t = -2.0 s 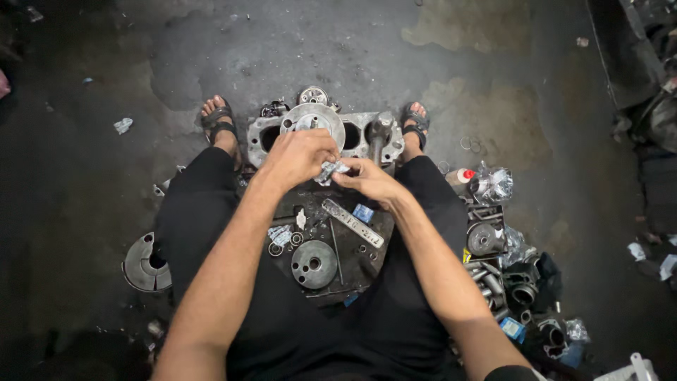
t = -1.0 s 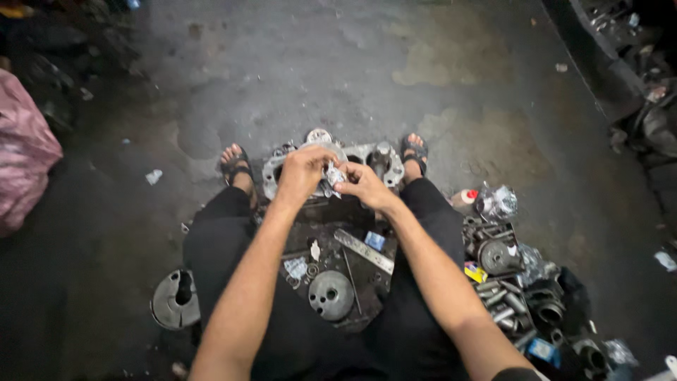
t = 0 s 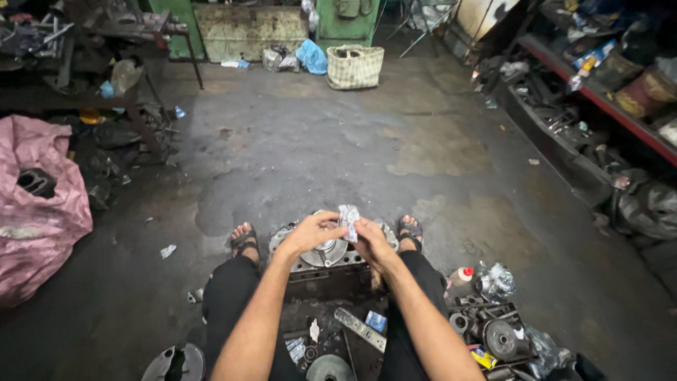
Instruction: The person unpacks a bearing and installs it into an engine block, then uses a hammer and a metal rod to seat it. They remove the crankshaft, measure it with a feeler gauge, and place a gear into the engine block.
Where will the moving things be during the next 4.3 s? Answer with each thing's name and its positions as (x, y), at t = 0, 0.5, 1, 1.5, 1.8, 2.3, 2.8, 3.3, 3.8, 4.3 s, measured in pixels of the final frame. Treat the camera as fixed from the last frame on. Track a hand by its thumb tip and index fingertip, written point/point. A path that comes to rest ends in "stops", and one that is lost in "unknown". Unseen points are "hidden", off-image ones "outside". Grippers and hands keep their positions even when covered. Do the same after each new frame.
crumpled printed plastic wrapper: (348, 220) (347, 219) (353, 217) (349, 220) (355, 224) (355, 220) (341, 223) (345, 219) (333, 213) (343, 235)
left hand: (348, 231)/(345, 218) (355, 240)/(342, 221) (353, 237)/(345, 208) (355, 235)/(341, 215) (358, 236)/(347, 224) (361, 235)/(360, 232) (355, 234)/(346, 210) (364, 231)/(351, 209) (349, 220)/(338, 199) (347, 243)/(349, 225)
right hand: (356, 222)/(340, 217) (351, 218)/(341, 217) (351, 224)/(342, 219) (354, 220)/(352, 225) (359, 222)/(361, 222) (362, 212)/(368, 214) (349, 219)/(344, 220) (355, 217)/(350, 214) (352, 222)/(350, 221) (353, 238)/(351, 234)

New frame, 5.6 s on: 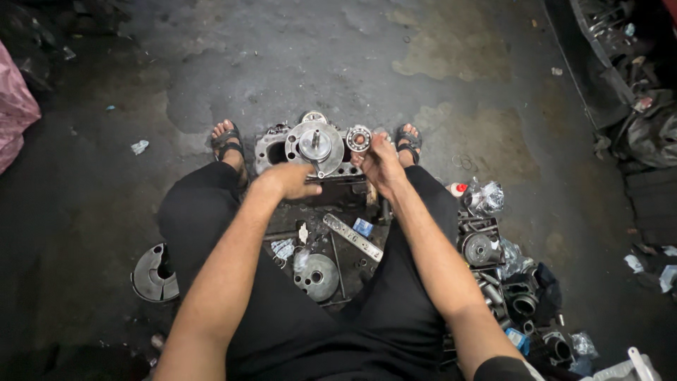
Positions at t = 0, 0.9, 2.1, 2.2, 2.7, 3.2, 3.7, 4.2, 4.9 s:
steel ball bearing: (359, 139) (343, 142) (317, 132) stops
left hand: (321, 192)/(313, 172) (316, 197)/(303, 181) (316, 197)/(302, 181) (314, 196)/(302, 180) (318, 197)/(305, 180) (320, 201)/(307, 184) (319, 201)/(304, 188) (319, 202)/(304, 185) (255, 150)/(226, 148)
right hand: (379, 133)/(360, 140) (354, 129)/(342, 138) (305, 133)/(315, 126) (304, 139)/(318, 126) (302, 144)/(313, 120) (307, 150)/(306, 125) (303, 146)/(310, 118) (310, 149)/(313, 124) (318, 146)/(310, 124)

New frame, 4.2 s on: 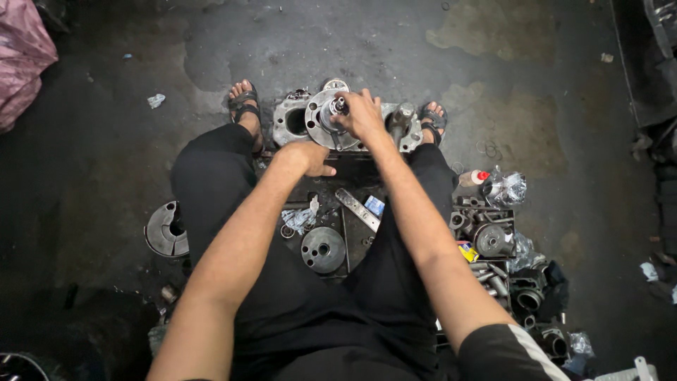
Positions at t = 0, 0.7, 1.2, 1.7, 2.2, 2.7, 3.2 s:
left hand: (333, 175)/(320, 157) (273, 115)/(243, 110) (262, 136)/(249, 130) (239, 140)/(230, 137) (168, 145)/(184, 144) (171, 154)/(182, 153) (159, 170)/(164, 163)
right hand: (330, 120)/(335, 93) (338, 117)/(332, 93) (324, 125)/(338, 92) (366, 186)/(368, 201) (455, 282)/(459, 289) (407, 289)/(430, 279) (449, 286)/(467, 282)

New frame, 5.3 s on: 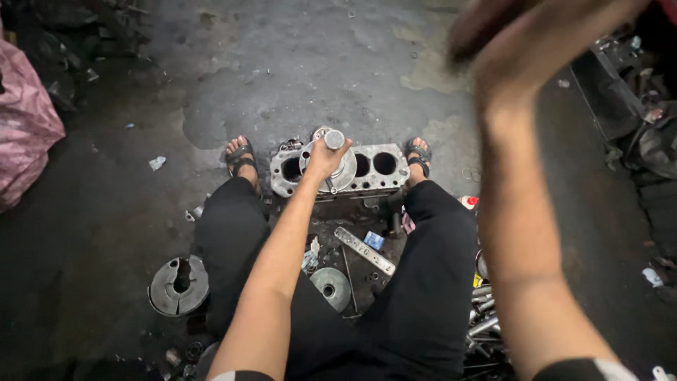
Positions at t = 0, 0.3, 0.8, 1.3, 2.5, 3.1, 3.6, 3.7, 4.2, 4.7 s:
wooden-handled hammer: (487, 21) (343, 141) (568, 110) hidden hidden (390, 148) (439, 60) (423, 38) (370, 172) (486, 48)
left hand: (355, 137)/(348, 139) (348, 138)/(349, 124) (355, 141)/(350, 142) (355, 138)/(351, 139) (354, 144)/(350, 144) stops
right hand: (498, 17)/outside (353, 171)/(358, 184) (474, 144)/(454, 133) unknown

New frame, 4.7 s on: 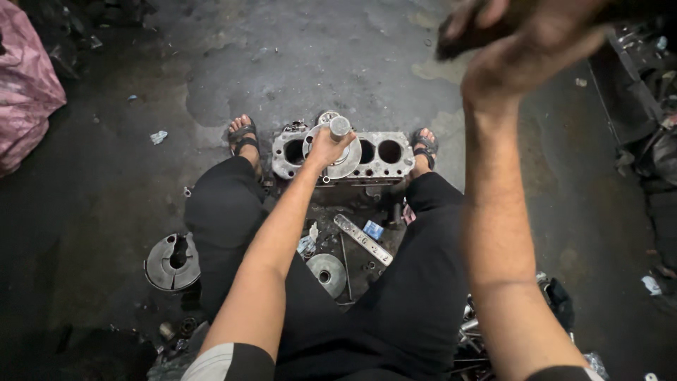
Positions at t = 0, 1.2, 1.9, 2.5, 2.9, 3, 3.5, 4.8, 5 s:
wooden-handled hammer: (508, 21) (433, 79) (399, 142) (392, 160) stops
flat-headed metal driver rod: (340, 128) (335, 131) (332, 130) (269, 79) (266, 82) (273, 84) (275, 92) (409, 207) (479, 248)
left hand: (357, 134)/(351, 132) (355, 136)/(349, 136) (352, 136)/(345, 132) (297, 80)/(298, 89) (290, 86)/(283, 96) (298, 87)/(285, 93) (298, 97)/(283, 96) (358, 173)/(365, 151) (325, 161)/(309, 129)
right hand: (541, 30)/(495, 11) (448, 34)/(451, 29) (382, 161)/(384, 169) (327, 172)/(348, 159) (347, 159)/(352, 151) (350, 146)/(350, 138) (334, 276)/(325, 272) (419, 185)/(402, 182) (494, 233)/(480, 231)

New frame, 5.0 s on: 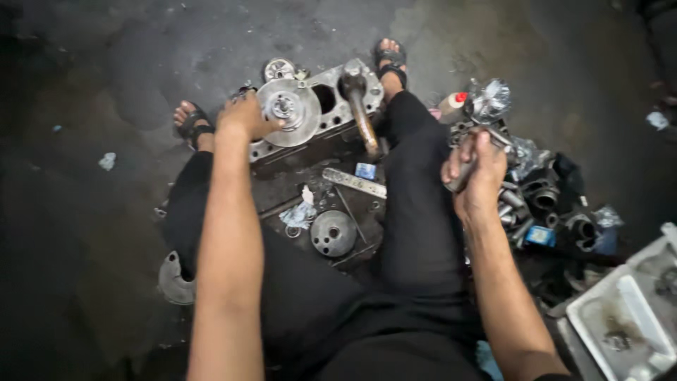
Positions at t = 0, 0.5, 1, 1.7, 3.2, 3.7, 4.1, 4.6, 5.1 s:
steel crankshaft with connecting rod: (288, 112) (286, 111) (286, 105) (248, 85) (294, 88) (292, 91) (306, 97) (302, 93) (313, 97)
left hand: (289, 120)/(258, 89) (290, 78)/(272, 76) (257, 80)/(245, 42) (218, 75)/(217, 54) (262, 72)/(266, 70) (261, 72)/(266, 72) (276, 80)/(280, 77) (274, 76)/(276, 75) (279, 80)/(282, 80)
right hand: (485, 136)/(471, 138) (491, 183)/(488, 184) (438, 121)/(435, 112) (279, 140)/(274, 128) (353, 77)/(344, 68) (350, 140)/(338, 130) (319, 109)/(329, 93) (372, 151)/(384, 146) (330, 114)/(337, 112)

